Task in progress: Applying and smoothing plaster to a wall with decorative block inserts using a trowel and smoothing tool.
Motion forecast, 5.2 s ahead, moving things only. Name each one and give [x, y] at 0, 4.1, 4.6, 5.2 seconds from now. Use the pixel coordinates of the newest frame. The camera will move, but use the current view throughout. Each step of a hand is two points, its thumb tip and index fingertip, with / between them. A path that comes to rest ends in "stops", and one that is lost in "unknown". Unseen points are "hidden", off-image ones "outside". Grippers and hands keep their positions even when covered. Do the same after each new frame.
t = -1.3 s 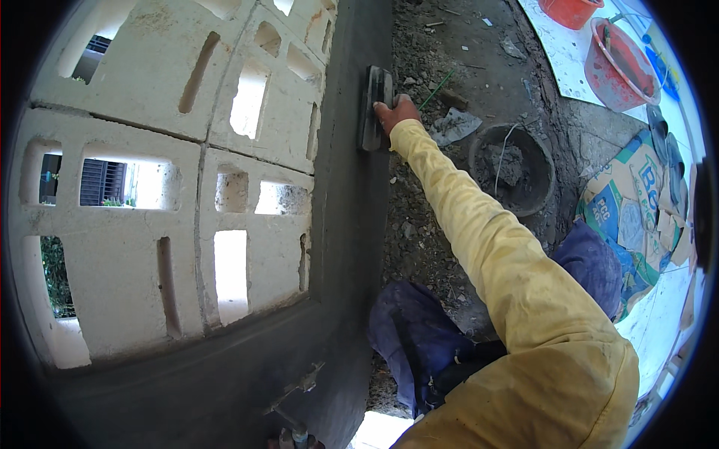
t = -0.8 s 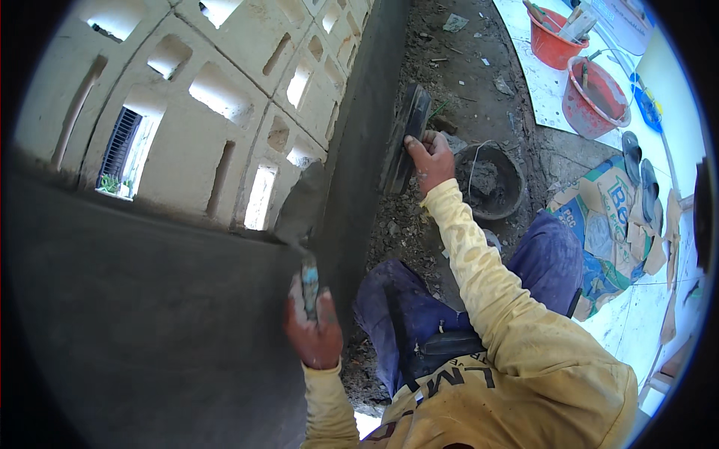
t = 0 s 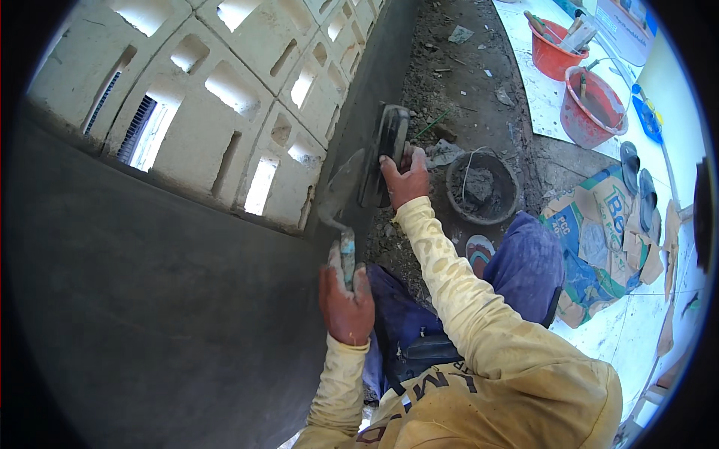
rectangular plastering float: [386, 153] [330, 227] [328, 252] [365, 158]
right hand: [383, 158]/[399, 152] [334, 234]/[346, 230] [337, 268]/[348, 253] [366, 159]/[382, 156]

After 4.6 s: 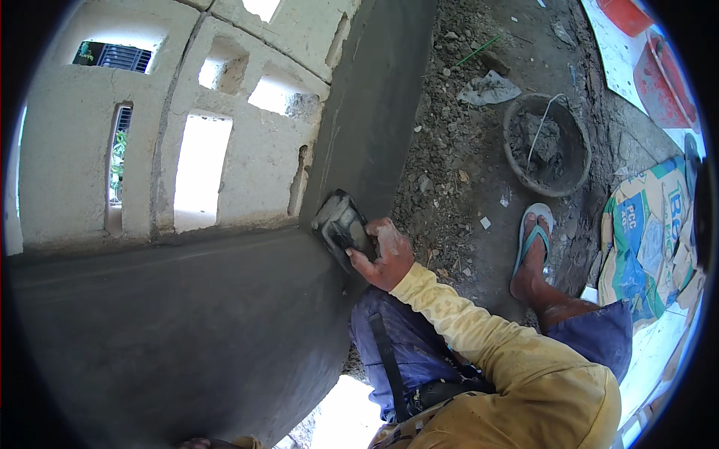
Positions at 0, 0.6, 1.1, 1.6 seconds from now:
rectangular plastering float: [343, 230] [394, 91] [344, 224] [372, 226]
right hand: [355, 252]/[370, 231] [396, 93]/[419, 88] [348, 230]/[368, 224] [367, 236]/[390, 229]

